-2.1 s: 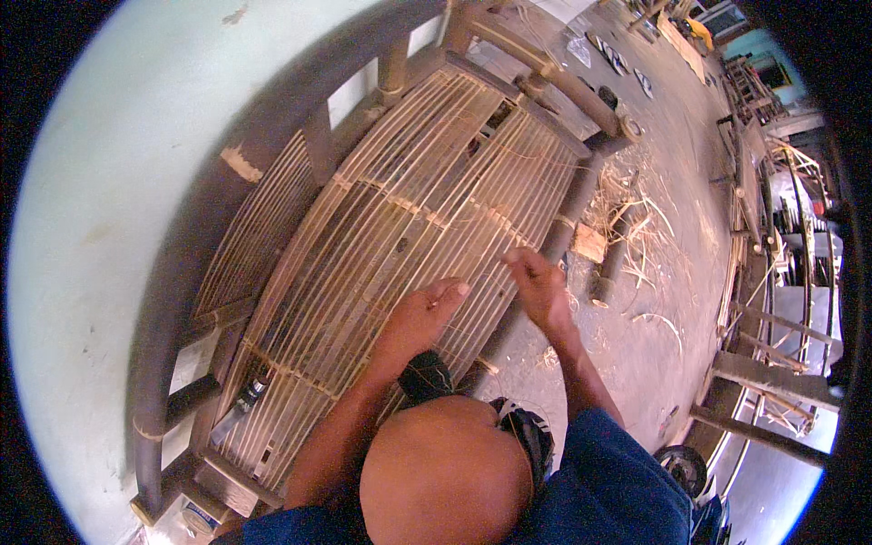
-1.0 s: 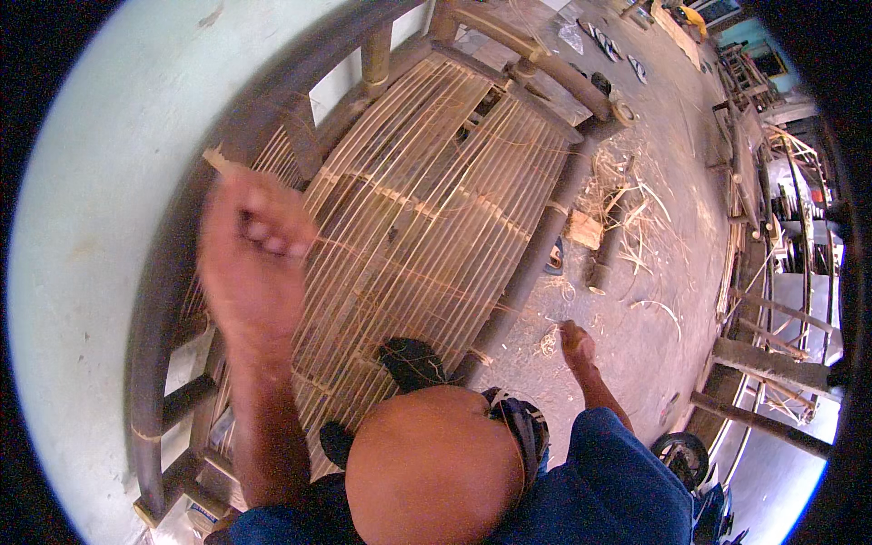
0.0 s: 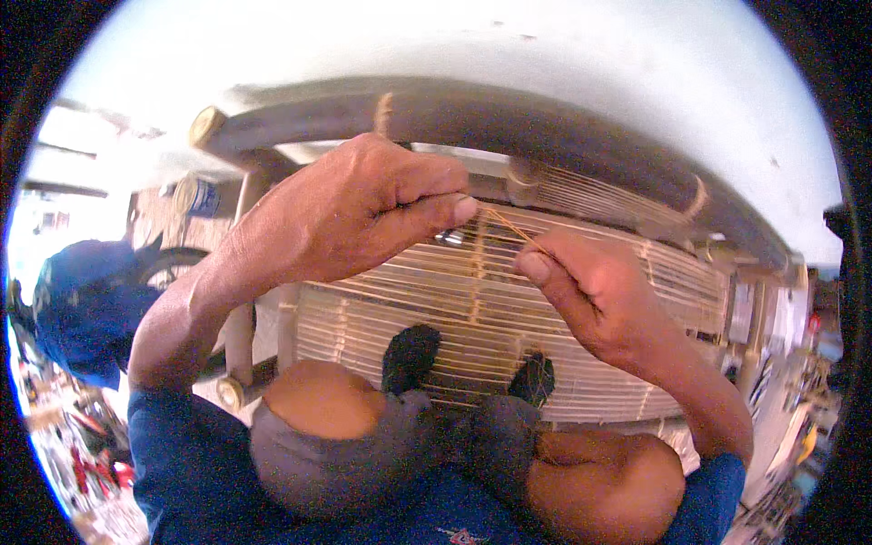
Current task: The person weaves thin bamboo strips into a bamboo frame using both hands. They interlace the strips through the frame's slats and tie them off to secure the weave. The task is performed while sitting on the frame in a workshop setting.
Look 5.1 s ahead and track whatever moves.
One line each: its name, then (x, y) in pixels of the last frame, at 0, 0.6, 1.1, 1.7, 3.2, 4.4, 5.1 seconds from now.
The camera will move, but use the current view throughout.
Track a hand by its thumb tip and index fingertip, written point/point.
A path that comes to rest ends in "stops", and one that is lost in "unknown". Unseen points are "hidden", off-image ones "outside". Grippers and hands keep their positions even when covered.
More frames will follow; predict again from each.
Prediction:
thin bamboo strip: (504, 223) (311, 281) (346, 338) (372, 318) (379, 299) (364, 299) (347, 256)
left hand: (464, 212)/(427, 212) (208, 345)/(207, 360) (327, 337)/(321, 320) (363, 314)/(370, 313) (372, 301)/(376, 290) (358, 304)/(362, 306) (325, 290)/(330, 295)
right hand: (522, 266)/(528, 259) (339, 271)/(357, 271) (363, 346)/(376, 344) (368, 326)/(381, 330) (378, 303)/(386, 302) (365, 292)/(378, 294) (358, 264)/(366, 262)

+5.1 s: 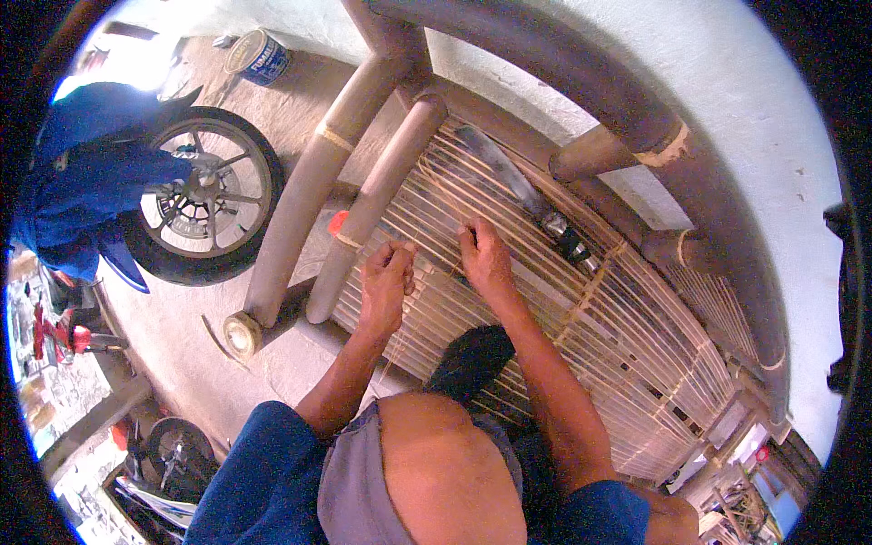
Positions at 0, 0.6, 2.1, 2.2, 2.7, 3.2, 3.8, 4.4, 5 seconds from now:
thin bamboo strip: (452, 214) (533, 166) (564, 181) (565, 188) (558, 198) (539, 197) (520, 212) (508, 233) (511, 231)
left hand: (413, 246)/(415, 253) (484, 188)/(492, 196) (548, 189)/(543, 201) (550, 194)/(547, 204) (548, 199)/(545, 210) (517, 206)/(513, 212) (514, 223)/(511, 213) (500, 230)/(501, 241) (504, 238)/(497, 226)
right hand: (459, 227)/(466, 227) (529, 185)/(526, 189) (587, 197)/(583, 160) (582, 203)/(574, 170) (575, 204)/(578, 196) (568, 196)/(575, 193) (531, 221)/(535, 217) (516, 235)/(517, 227) (514, 236)/(514, 235)

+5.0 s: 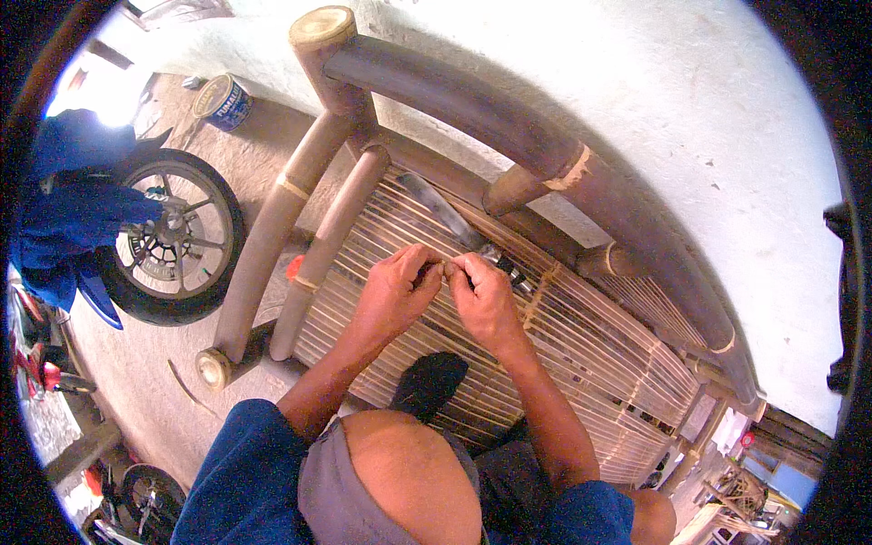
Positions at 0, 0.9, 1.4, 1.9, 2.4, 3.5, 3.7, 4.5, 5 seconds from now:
thin bamboo strip: (447, 263) (435, 273) (426, 275) (413, 274) (420, 282) (459, 159) (467, 215) (479, 321) (521, 327)
left hand: (441, 269)/(435, 259) (429, 272)/(429, 278) (420, 297)/(417, 275) (361, 285)/(365, 281) (391, 235)/(402, 288) (400, 286)/(389, 256) (390, 264)/(375, 232) (382, 277)/(375, 267) (437, 311)/(433, 291)
right hand: (450, 267)/(451, 266) (439, 272)/(445, 270) (441, 270)/(446, 267) (443, 268)/(447, 266) (428, 288)/(434, 273) (473, 140)/(466, 176) (480, 98)/(477, 130) (574, 375)/(584, 372) (575, 370)/(585, 372)

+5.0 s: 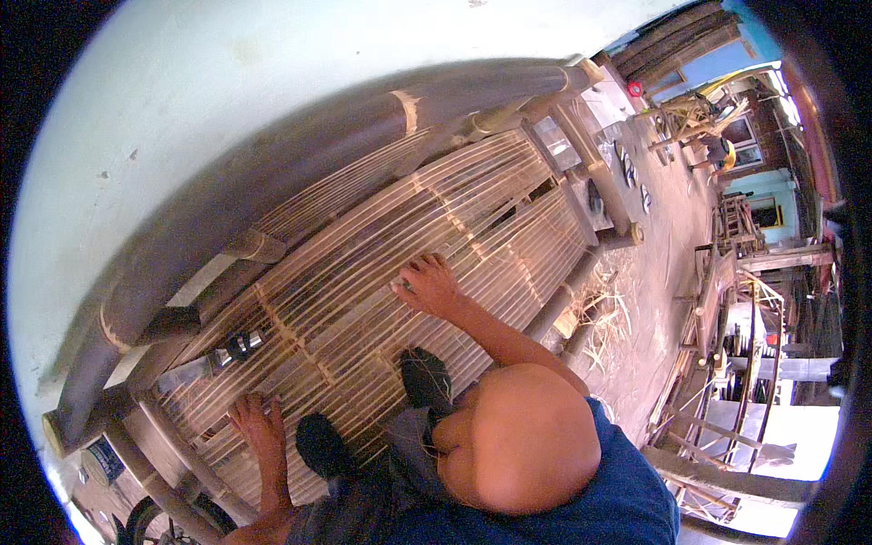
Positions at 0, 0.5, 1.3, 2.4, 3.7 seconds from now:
thin bamboo strip: (320, 331) (311, 330) (318, 344) (211, 396) (184, 408)
left hand: (276, 402)/(260, 397) (268, 409)/(257, 404) (276, 395)/(270, 392) (301, 387)/(285, 380) (177, 421)/(193, 420)
right hand: (395, 288)/(406, 274) (393, 284)/(423, 290) (402, 293)/(406, 281) (356, 329)/(356, 317) (238, 434)/(238, 425)

